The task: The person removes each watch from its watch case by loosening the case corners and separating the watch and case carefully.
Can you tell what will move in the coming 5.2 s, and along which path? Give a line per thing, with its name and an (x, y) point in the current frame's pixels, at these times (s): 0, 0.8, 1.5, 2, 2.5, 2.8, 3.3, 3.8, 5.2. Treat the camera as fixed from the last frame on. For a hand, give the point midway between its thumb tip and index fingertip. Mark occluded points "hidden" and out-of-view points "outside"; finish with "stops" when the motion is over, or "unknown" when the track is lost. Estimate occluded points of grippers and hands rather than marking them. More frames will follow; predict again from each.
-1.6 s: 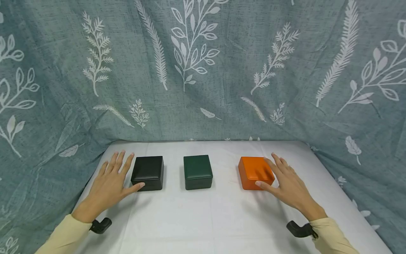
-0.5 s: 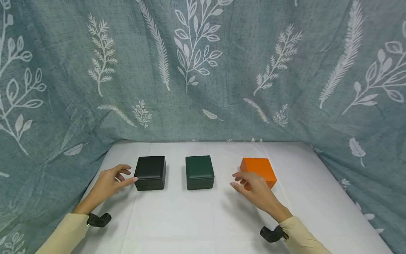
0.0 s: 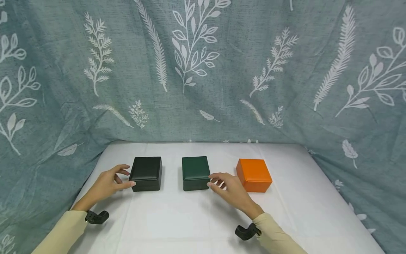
right hand: (213, 179) (184, 183) (169, 181) (166, 180) (163, 182) (159, 178) (157, 177) (157, 177) (158, 167)

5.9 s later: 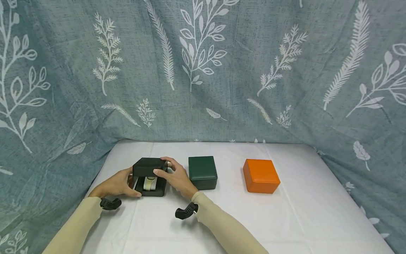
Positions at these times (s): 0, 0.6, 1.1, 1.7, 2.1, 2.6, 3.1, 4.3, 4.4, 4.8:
right hand: (165, 162) (165, 159) (167, 154) (169, 147) (169, 147) (170, 151) (172, 151) (168, 168) (168, 169) (166, 174)

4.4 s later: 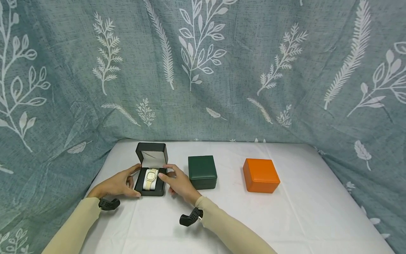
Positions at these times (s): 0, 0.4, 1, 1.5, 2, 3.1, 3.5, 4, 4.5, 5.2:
left hand: (148, 176) (148, 176) (148, 176) (148, 175) (151, 176) (156, 176) stops
right hand: (167, 168) (166, 173) (165, 177) stops

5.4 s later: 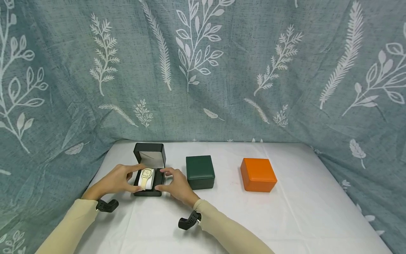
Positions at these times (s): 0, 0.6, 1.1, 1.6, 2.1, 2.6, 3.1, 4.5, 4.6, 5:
cream wristwatch: (146, 177) (148, 177) (149, 176) (150, 177) (150, 177) (151, 176) (152, 177) (152, 178) (155, 177) (158, 176)
right hand: (164, 177) (155, 178) (154, 176) (153, 176) (153, 176) (155, 176) (155, 177) (157, 178) (159, 177) (164, 176)

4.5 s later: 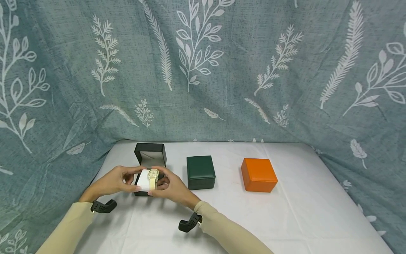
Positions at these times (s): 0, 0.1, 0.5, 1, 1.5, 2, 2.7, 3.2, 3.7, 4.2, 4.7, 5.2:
cream wristwatch: (153, 178) (155, 177) (158, 175) (157, 177) (156, 178) (151, 185) (147, 197) (145, 200) (146, 208) (146, 209) (145, 211) (146, 213)
right hand: (158, 178) (159, 177) (164, 175) (162, 180) (160, 181) (156, 188) (153, 201) (152, 204) (152, 210) (152, 210) (152, 212) (153, 208)

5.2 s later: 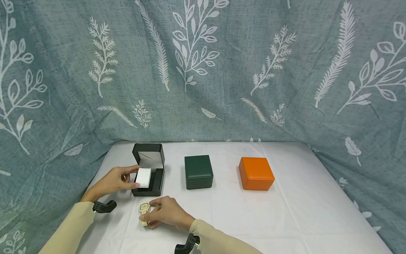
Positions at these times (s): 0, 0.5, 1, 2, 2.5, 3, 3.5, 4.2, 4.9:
right hand: (151, 208) (151, 206) (153, 201) (162, 180) (162, 177) stops

